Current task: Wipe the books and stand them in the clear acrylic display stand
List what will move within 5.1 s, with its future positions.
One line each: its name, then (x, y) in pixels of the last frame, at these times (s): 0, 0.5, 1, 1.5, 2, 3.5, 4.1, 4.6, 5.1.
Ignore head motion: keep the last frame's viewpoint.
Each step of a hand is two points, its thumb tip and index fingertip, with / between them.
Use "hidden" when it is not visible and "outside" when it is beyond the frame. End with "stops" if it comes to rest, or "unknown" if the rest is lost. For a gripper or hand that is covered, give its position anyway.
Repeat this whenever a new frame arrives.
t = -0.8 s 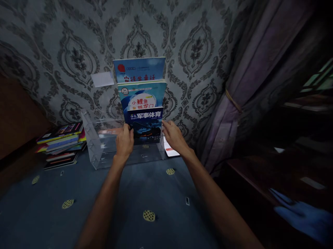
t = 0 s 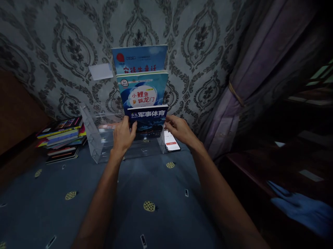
pink and purple book with black back cover: (62, 126) (62, 126) (62, 126) (62, 126) (63, 127) (58, 147) (62, 187) (64, 197) (65, 208)
left hand: (135, 122)/(132, 123) (136, 123)/(132, 122) (139, 124)/(131, 122) (69, 117)/(75, 117) (82, 129)/(75, 124) (67, 162)/(66, 148) (56, 211)/(69, 188) unknown
right hand: (165, 123)/(160, 123) (165, 123)/(159, 121) (166, 123)/(163, 125) (177, 115)/(172, 110) (183, 110)/(179, 103) (125, 229)/(119, 226) (124, 223)/(117, 217) (126, 214)/(118, 208) (136, 190)/(131, 186)

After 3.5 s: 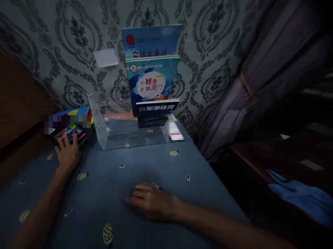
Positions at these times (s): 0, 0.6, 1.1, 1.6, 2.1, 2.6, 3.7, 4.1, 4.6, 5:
pink and purple book with black back cover: (68, 133) (75, 169) (77, 177) (79, 186) (114, 193) (142, 179) (138, 177) (140, 177) stops
left hand: (77, 147)/(75, 134) (71, 188)/(80, 170) unknown
right hand: (133, 204)/(128, 201) (132, 199)/(126, 194) (134, 192)/(127, 187) (142, 173)/(137, 169) (144, 170)/(139, 163) (153, 158)/(149, 152) (163, 160)/(157, 156) (152, 153)/(145, 149) (153, 153)/(147, 149) (164, 158)/(156, 157)

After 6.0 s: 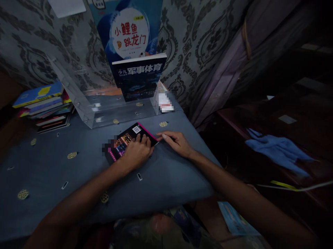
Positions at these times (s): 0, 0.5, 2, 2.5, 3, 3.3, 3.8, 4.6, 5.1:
left hand: (152, 147)/(148, 140) (141, 134)/(141, 127) (148, 144)/(154, 137) (141, 133)/(141, 125) (133, 129)/(134, 123) (134, 130)/(136, 123) (135, 129)/(136, 123) (135, 130)/(138, 124) (140, 150)/(145, 142)
right hand: (161, 135)/(154, 136) (159, 140)/(155, 143) (158, 145)/(154, 148) (150, 139)/(143, 131) (139, 130)/(134, 124) (139, 131)/(137, 123) (140, 132)/(137, 125) (142, 133)/(137, 128) (140, 133)/(134, 127)

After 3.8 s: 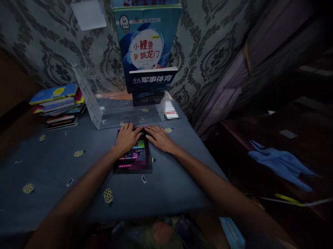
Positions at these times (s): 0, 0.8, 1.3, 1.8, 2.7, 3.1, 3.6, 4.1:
pink and purple book with black back cover: (132, 150) (133, 148) (133, 147) (134, 148) (134, 143) stops
left hand: (141, 133)/(142, 127) (141, 134)/(144, 128) (145, 153)/(150, 146) (148, 165)/(152, 154) (147, 162)/(151, 153) (148, 162)/(150, 158) (147, 162)/(146, 159) (134, 171)/(145, 162)
right hand: (146, 135)/(143, 128) (148, 136)/(143, 131) (146, 137)/(140, 131) (145, 138)/(141, 131) (148, 140)/(142, 137) (152, 153)/(144, 144) (155, 164)/(145, 157) (155, 165)/(145, 161)

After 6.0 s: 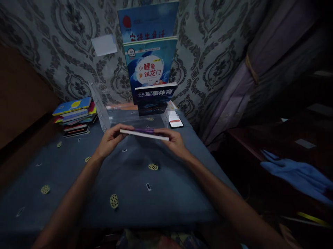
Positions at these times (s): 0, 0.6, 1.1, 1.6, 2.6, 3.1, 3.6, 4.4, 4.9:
pink and purple book with black back cover: (145, 133) (144, 153) stops
left hand: (130, 133)/(132, 130) (126, 165)/(139, 157) (134, 142)/(137, 137) (133, 142)/(136, 137) (145, 149)/(158, 146) (159, 172)/(162, 164) (160, 173)/(160, 165) (159, 170)/(161, 166) (153, 158)/(154, 152)
right hand: (158, 136)/(154, 133) (163, 154)/(150, 153) (139, 149)/(134, 143) (144, 145)/(143, 136) (152, 136)/(146, 133) (150, 138)/(146, 136) (155, 149)/(147, 144) (162, 156)/(154, 156) (160, 169)/(153, 166)

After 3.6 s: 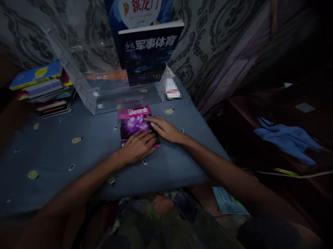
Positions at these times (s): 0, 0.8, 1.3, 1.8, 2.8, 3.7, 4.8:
left hand: (156, 147)/(156, 140) (156, 145)/(157, 140) (148, 133)/(149, 127) (151, 136)/(149, 129) (149, 133)/(146, 129) (126, 117)/(127, 112) (123, 121)/(124, 112)
right hand: (150, 123)/(141, 120) (159, 131)/(150, 131) (156, 144)/(149, 142) (141, 164)/(137, 167) (160, 125)/(154, 124) (145, 113)/(141, 109) (133, 154)/(126, 141)

